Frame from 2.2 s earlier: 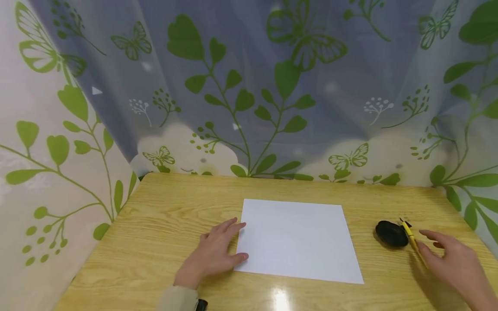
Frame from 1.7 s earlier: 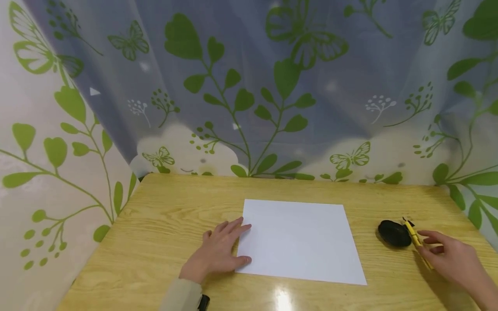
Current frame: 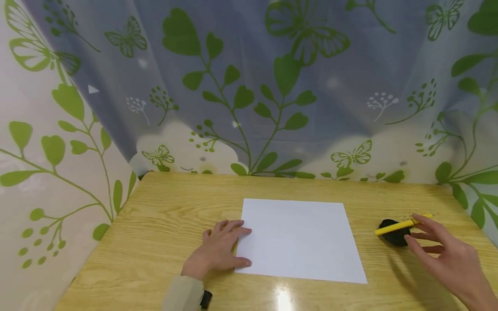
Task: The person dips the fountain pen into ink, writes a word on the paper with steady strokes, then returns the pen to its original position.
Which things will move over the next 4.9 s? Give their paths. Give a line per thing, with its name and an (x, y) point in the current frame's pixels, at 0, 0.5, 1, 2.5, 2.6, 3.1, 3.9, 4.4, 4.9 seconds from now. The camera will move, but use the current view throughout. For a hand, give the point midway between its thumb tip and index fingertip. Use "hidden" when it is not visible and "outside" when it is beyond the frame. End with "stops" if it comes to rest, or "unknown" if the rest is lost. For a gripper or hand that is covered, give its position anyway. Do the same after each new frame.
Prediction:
yellow fountain pen: (403, 225) (413, 222) (437, 240) (422, 241) (422, 241) (425, 241) (413, 235) (392, 228) (373, 222)
right hand: (401, 223) (408, 221) (408, 228) (394, 231) (394, 232) (396, 231) (385, 223) (366, 218) (349, 214)

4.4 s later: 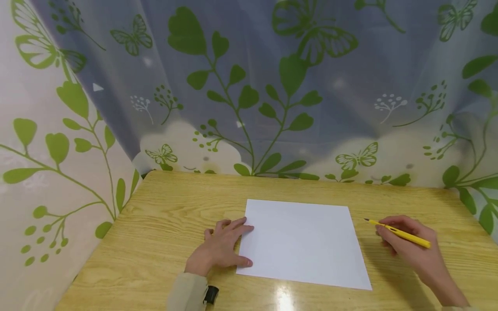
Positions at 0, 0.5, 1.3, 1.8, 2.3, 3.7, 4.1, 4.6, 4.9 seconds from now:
yellow fountain pen: (398, 232) (378, 226) (344, 222) (327, 220) (312, 219) (280, 216) stops
right hand: (371, 222) (354, 216) (326, 215) (311, 214) (297, 215) (269, 214) stops

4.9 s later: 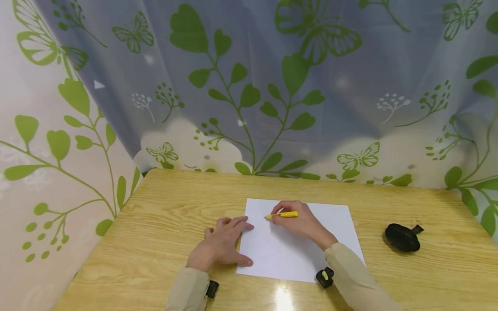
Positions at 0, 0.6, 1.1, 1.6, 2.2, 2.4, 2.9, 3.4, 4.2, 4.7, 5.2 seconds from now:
yellow fountain pen: (282, 215) (289, 216) (294, 216) (299, 217) (305, 218) (307, 218) (312, 219) (317, 219) (328, 221) (336, 221) (342, 221)
right hand: (271, 214) (278, 214) (282, 215) (286, 215) (292, 216) (295, 216) (299, 216) (303, 217) (313, 218) (320, 218) (325, 219)

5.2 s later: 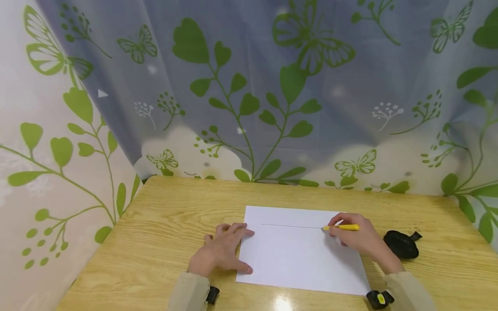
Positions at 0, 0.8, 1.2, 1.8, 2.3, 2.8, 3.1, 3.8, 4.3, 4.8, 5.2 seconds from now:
yellow fountain pen: (341, 227) (347, 228) (349, 229) (353, 230) (355, 230) (346, 223) (333, 219) (317, 212) stops
right hand: (324, 225) (330, 226) (332, 226) (336, 226) (336, 225) (327, 216) (316, 214) (304, 208) stops

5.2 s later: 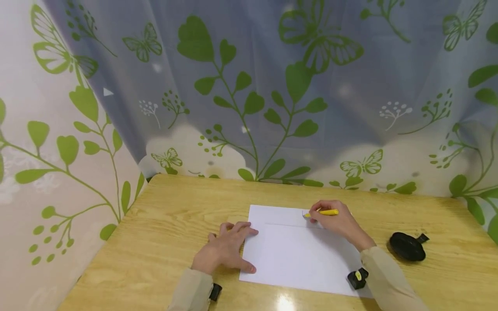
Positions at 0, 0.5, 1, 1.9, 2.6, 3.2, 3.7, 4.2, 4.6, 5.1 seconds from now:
yellow fountain pen: (321, 213) (321, 214) (321, 216) (322, 223) (320, 229) (318, 232) (315, 238) (311, 242) (307, 246) (303, 250)
right hand: (307, 209) (307, 211) (307, 213) (306, 220) (304, 227) (303, 231) (300, 238) (298, 242) (294, 247) (290, 252)

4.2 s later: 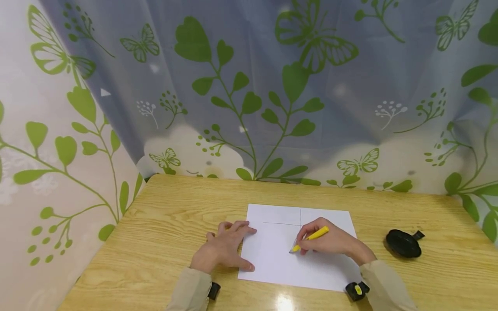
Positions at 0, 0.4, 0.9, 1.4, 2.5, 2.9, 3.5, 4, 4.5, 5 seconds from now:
yellow fountain pen: (309, 240) (305, 244) (301, 249) (297, 252) (322, 224) stops
right hand: (296, 240) (292, 246) (288, 250) (285, 254) (307, 220) (307, 222) stops

